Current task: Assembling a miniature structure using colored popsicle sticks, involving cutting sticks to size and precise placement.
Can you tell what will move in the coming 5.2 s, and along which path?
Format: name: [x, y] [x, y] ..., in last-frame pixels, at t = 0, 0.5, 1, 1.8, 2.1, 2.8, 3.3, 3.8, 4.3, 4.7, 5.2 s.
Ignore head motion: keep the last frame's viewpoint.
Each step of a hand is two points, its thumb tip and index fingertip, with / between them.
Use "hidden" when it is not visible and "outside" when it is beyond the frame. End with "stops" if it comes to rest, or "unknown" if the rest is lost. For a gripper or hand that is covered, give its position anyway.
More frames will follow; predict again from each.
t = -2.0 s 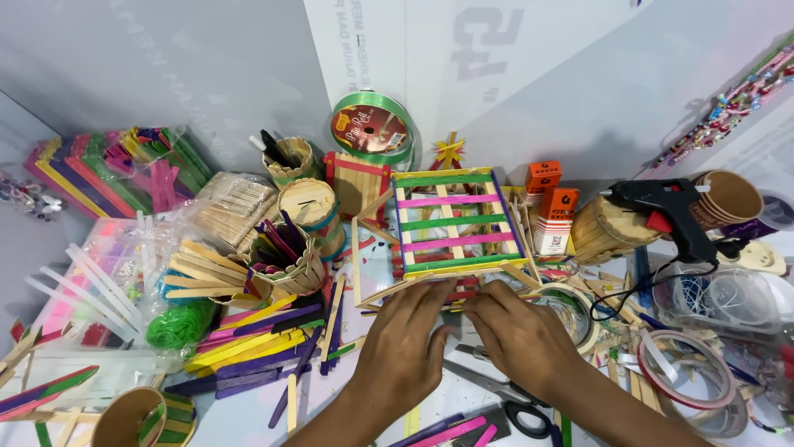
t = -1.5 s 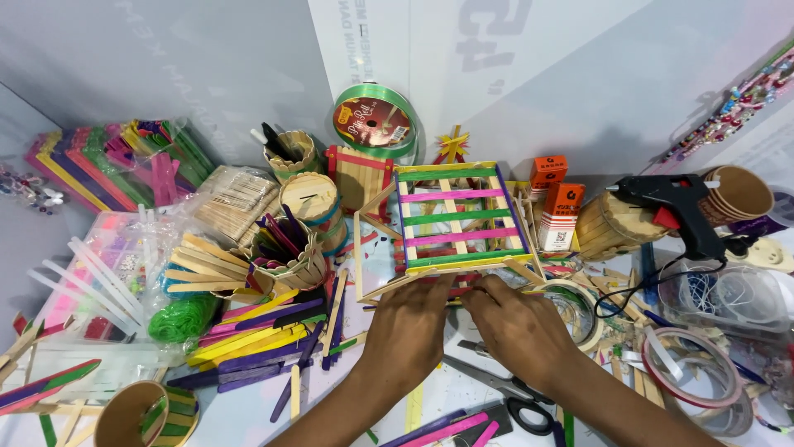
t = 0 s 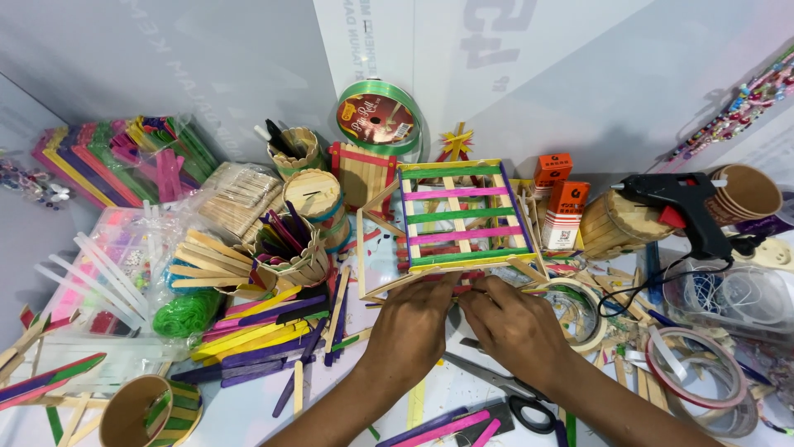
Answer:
left hand: [427, 312]/[454, 272] [435, 302]/[455, 269] [436, 303]/[455, 273] [433, 307]/[457, 267] [436, 305]/[456, 270] [442, 305]/[455, 271] [444, 302]/[456, 271] [438, 305]/[454, 270] [449, 303]/[453, 274] stops
right hand: [465, 302]/[465, 297] [481, 297]/[467, 289] [480, 303]/[471, 297] [470, 301]/[462, 288] stops

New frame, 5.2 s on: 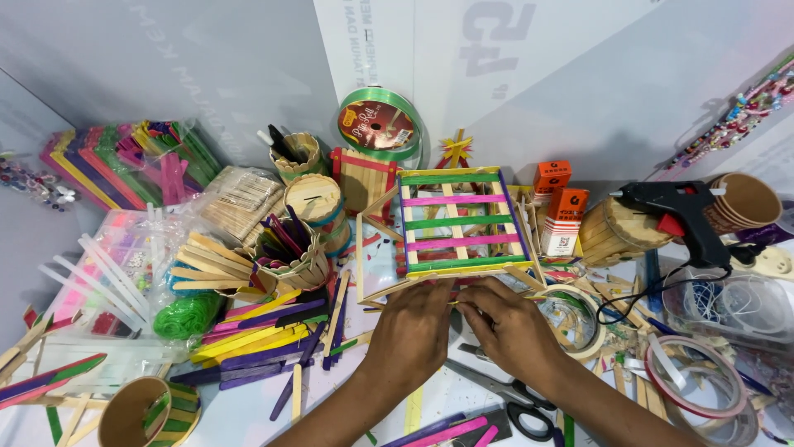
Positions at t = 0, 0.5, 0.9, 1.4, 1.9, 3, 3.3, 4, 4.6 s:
small yellow stick piece: [453, 303] [456, 304] [456, 303] [459, 304] [460, 303] [455, 305] [456, 305] [460, 363] [464, 355]
left hand: [444, 308]/[452, 281] [448, 306]/[455, 279] [450, 308]/[458, 298] [448, 307]/[454, 300] [447, 311]/[451, 302] [446, 309]/[453, 295] [445, 311]/[454, 292] [435, 313]/[453, 293] [438, 315]/[455, 274]
right hand: [463, 307]/[456, 296] [467, 307]/[456, 293] [467, 307]/[459, 294] [467, 305]/[459, 293] [470, 306]/[461, 292] [467, 306]/[469, 304] [468, 309]/[470, 307] [473, 365]/[472, 368] [694, 224]/[749, 215]

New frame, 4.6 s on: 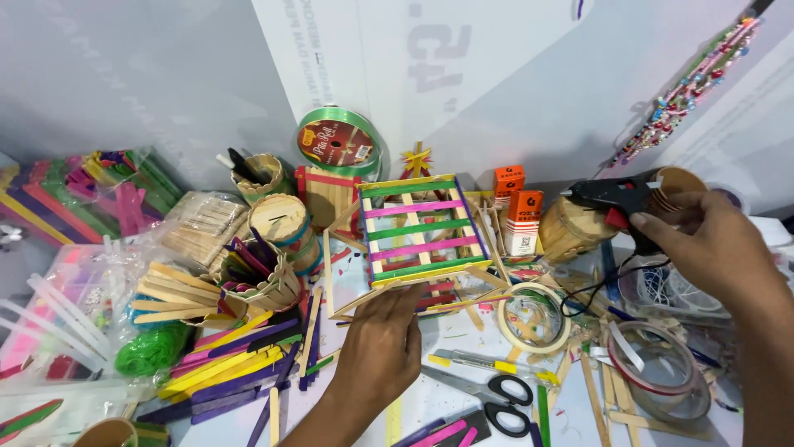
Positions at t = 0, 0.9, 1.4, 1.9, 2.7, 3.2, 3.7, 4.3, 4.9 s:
left hand: [411, 323]/[424, 281] [423, 316]/[432, 283] [416, 314]/[423, 281] [413, 313]/[424, 284] [412, 315]/[424, 284] [413, 315]/[423, 285] [414, 316]/[424, 284] [412, 314]/[427, 287] [409, 356]/[424, 365]
right hand: [636, 215]/[683, 204] [649, 203]/[682, 202] [455, 324]/[448, 299] [469, 324]/[434, 301] [447, 313]/[442, 307] [448, 314]/[438, 305] [445, 313]/[436, 303] [537, 291]/[541, 272] [623, 212]/[651, 193]

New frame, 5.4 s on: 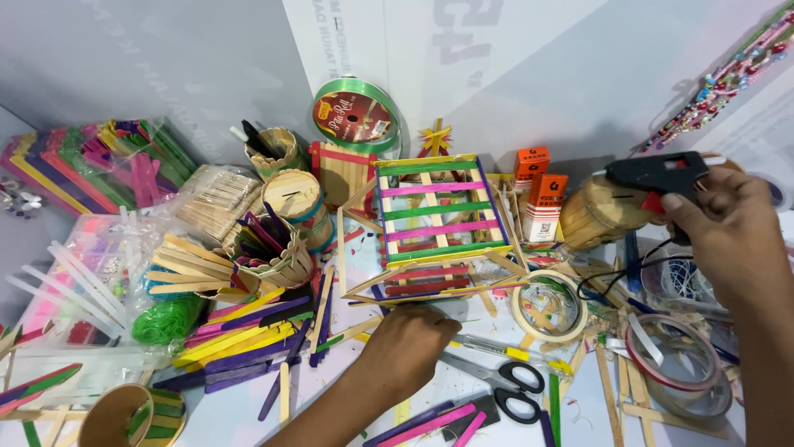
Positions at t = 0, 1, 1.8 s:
black hot glue gun: [670, 179] [568, 335] [475, 342]
small yellow stick piece: [455, 345] hidden [413, 370]
left hand: [409, 342]/[441, 342] [410, 360]/[416, 367] [397, 369]/[406, 375]
right hand: [671, 198]/[708, 178] [548, 369]/[531, 308] [476, 340]/[471, 314]

